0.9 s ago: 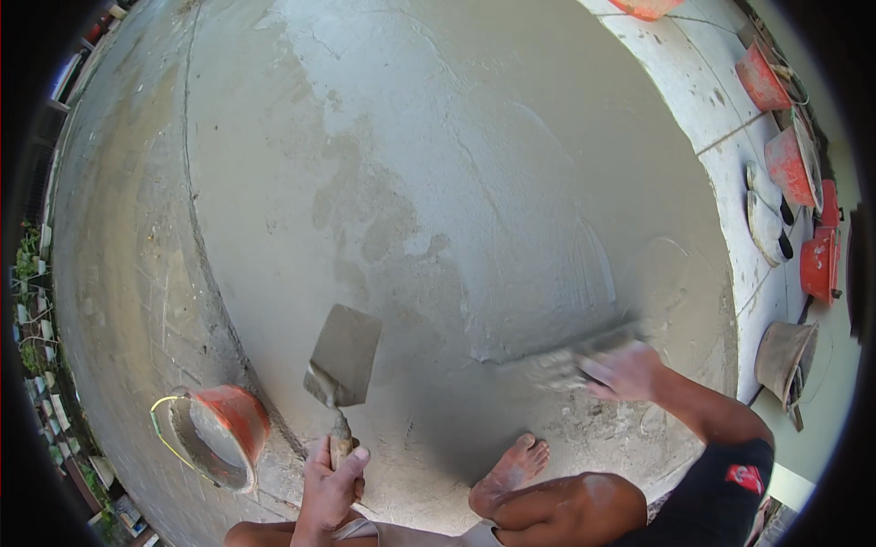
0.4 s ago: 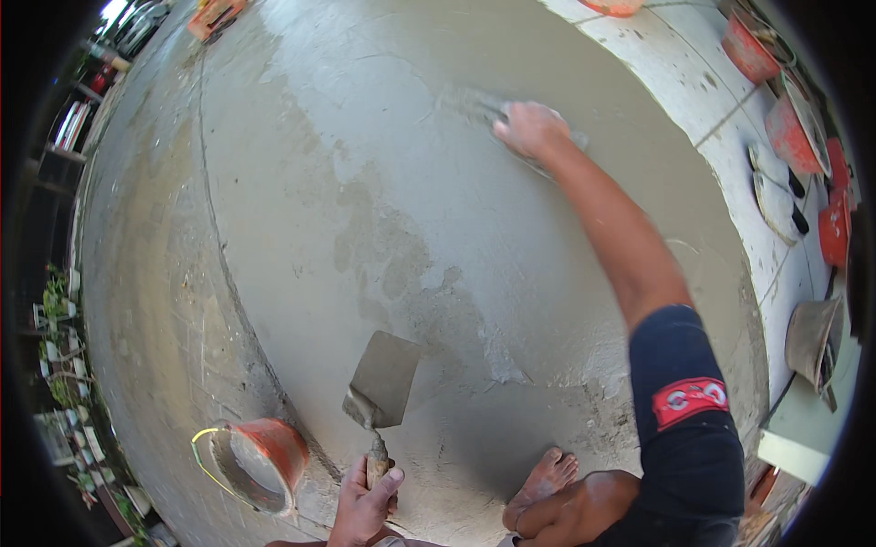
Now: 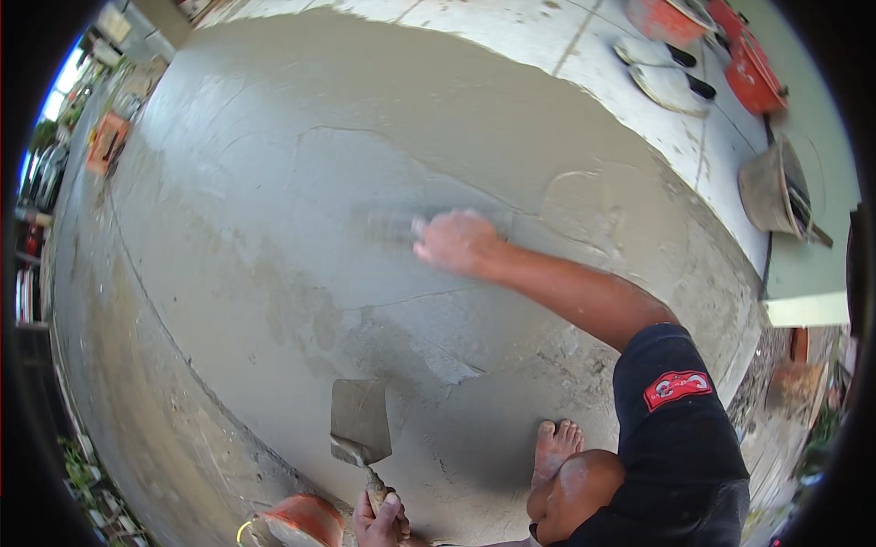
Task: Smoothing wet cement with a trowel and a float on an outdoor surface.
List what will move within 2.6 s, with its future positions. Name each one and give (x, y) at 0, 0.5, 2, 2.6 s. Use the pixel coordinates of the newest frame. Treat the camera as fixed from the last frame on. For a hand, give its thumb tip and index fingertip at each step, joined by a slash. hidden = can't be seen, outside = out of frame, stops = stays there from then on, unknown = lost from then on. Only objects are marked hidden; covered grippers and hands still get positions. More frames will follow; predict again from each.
metal trowel with wooden handle: (361, 431) (372, 432) (400, 445) (403, 439)
long rectangular cement float: (427, 228) (529, 237) (655, 248) (487, 116)
left hand: (392, 494)/(392, 495) (403, 495)/(400, 495) (419, 507)/(411, 510) (425, 499)/(423, 500)
right hand: (427, 249)/(434, 236) (537, 259)/(538, 218) (651, 234)/(662, 229) (464, 100)/(480, 99)

